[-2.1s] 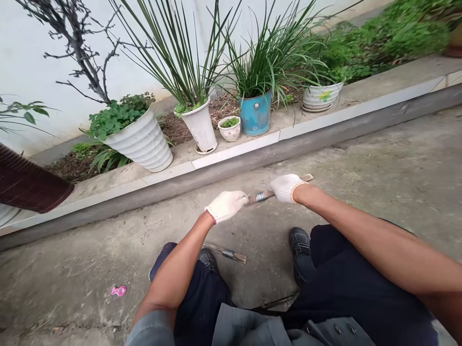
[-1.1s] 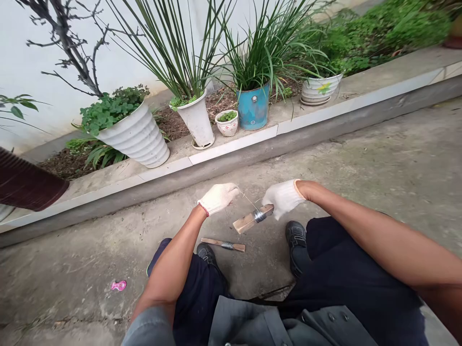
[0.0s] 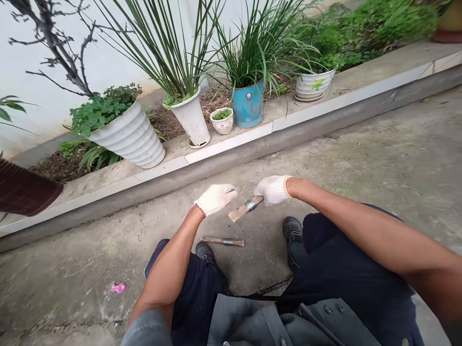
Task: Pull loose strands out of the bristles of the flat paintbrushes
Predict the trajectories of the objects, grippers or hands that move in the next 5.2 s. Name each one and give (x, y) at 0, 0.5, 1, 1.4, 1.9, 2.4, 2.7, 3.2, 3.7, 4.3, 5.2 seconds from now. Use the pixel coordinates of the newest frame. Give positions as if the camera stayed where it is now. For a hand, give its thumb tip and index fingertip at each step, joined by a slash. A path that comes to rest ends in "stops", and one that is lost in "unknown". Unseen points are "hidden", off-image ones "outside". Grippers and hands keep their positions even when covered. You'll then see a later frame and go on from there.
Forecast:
flat wooden paintbrush with metal band: (251, 205) (251, 158) (248, 211) (251, 158) (252, 216) (254, 159) (250, 202) (247, 163) (246, 212) (252, 168) (252, 171)
flat wooden paintbrush with metal band: (224, 241) (225, 236) (223, 240) (225, 240) (224, 246) (226, 248) (223, 253) (224, 250) (225, 245) stops
left hand: (235, 192)/(234, 200) (244, 196)/(244, 204) (230, 191)/(228, 200) (241, 194)/(240, 204) (233, 190)/(229, 199) (243, 197)/(239, 205) (232, 188)/(229, 196) (242, 191)/(238, 201) (233, 193)/(229, 202) (242, 194)/(238, 203) (242, 196)/(237, 206)
right hand: (269, 202)/(266, 202) (258, 167)/(259, 162) (263, 209)/(263, 208) (251, 169)/(260, 169) (269, 219)/(269, 213) (262, 169)/(265, 166) (266, 204)/(264, 201) (249, 174)/(257, 173) (258, 215)/(262, 208) (257, 173)/(264, 172) (260, 176)/(264, 175)

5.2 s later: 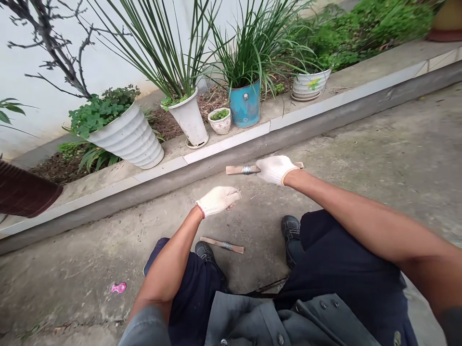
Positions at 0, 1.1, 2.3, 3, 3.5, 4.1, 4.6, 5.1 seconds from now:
flat wooden paintbrush with metal band: (249, 170) (253, 193) hidden (254, 191) (248, 193) (253, 209) (243, 164) (251, 209)
right hand: (257, 175)/(261, 174) (268, 195)/(267, 192) unknown

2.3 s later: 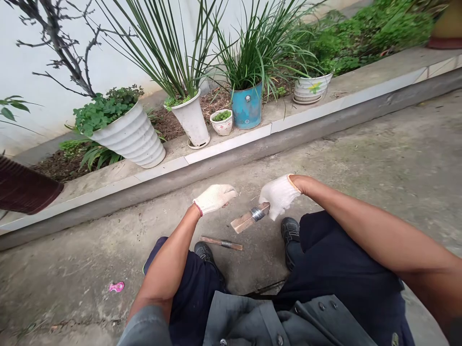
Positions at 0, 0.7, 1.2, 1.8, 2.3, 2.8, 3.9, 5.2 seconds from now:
flat wooden paintbrush with metal band: hidden (255, 192) (249, 193) (253, 210) (244, 164) (252, 209) (250, 214) (243, 202)
flat wooden paintbrush with metal band: (224, 243) (222, 241) (223, 243) (222, 242) (223, 238) (222, 244) (218, 253) (219, 252)

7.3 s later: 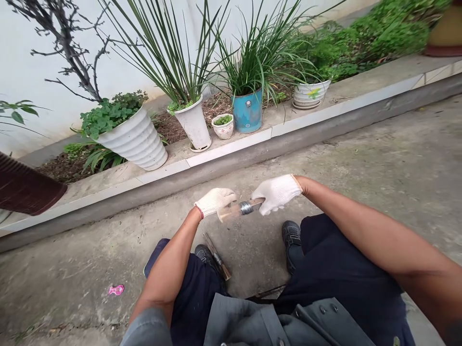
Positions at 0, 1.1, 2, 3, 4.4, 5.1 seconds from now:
flat wooden paintbrush with metal band: (246, 208) (241, 207) (248, 214) (250, 218) (240, 171) (252, 228)
right hand: (264, 215)/(265, 212) (260, 214)/(261, 211) (270, 214)/(268, 212) (271, 219)/(269, 215) (251, 181)/(253, 180) (276, 226)/(274, 221)

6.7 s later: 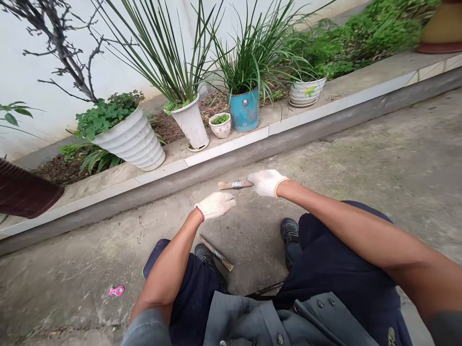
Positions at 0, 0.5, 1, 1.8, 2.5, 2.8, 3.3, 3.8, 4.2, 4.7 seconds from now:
flat wooden paintbrush with metal band: (238, 185) (248, 220) (240, 178) (237, 183) (245, 193) (248, 221) (242, 186) (242, 205) (239, 183) hidden
flat wooden paintbrush with metal band: (217, 253) (215, 255) (216, 253) (218, 252) (218, 253) (217, 254) (218, 253) (215, 256) (216, 266) (214, 285)
left hand: (235, 202)/(228, 210) (240, 209)/(232, 215) (235, 201)/(234, 207) (235, 193)/(233, 202) (233, 200)/(229, 208) (238, 207)/(233, 213) (235, 200)/(235, 205) (235, 199)/(232, 207) (238, 208)/(236, 215) (238, 231)/(236, 237)
right hand: (256, 190)/(254, 187) (268, 224)/(268, 217) (257, 181)/(257, 180) (249, 193)/(252, 190) (263, 196)/(259, 194) (266, 221)/(266, 215) (261, 187)/(258, 186) (258, 212)/(260, 207) (255, 187)/(254, 185) unknown

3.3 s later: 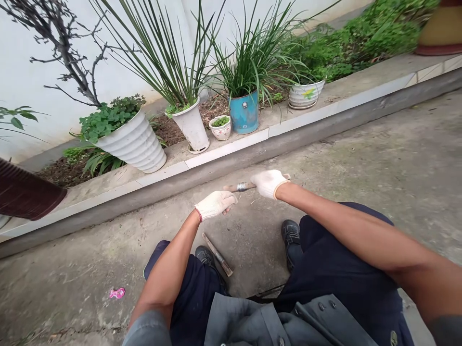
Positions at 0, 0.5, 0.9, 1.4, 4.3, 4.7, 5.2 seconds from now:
flat wooden paintbrush with metal band: (243, 187) (242, 206) (239, 184) hidden (221, 215) (221, 185) (230, 233)
flat wooden paintbrush with metal band: (218, 255) (216, 257) (216, 268) (214, 287) (209, 289) (212, 278) (215, 278)
left hand: (235, 201)/(235, 207) (235, 200)/(232, 208) (238, 209)/(236, 216) (238, 233)/(236, 238) (225, 221)/(223, 230) (215, 214)/(218, 218) (221, 224)/(221, 233)
right hand: (261, 188)/(258, 187) (258, 213)/(259, 209) (255, 189)/(254, 187) unknown

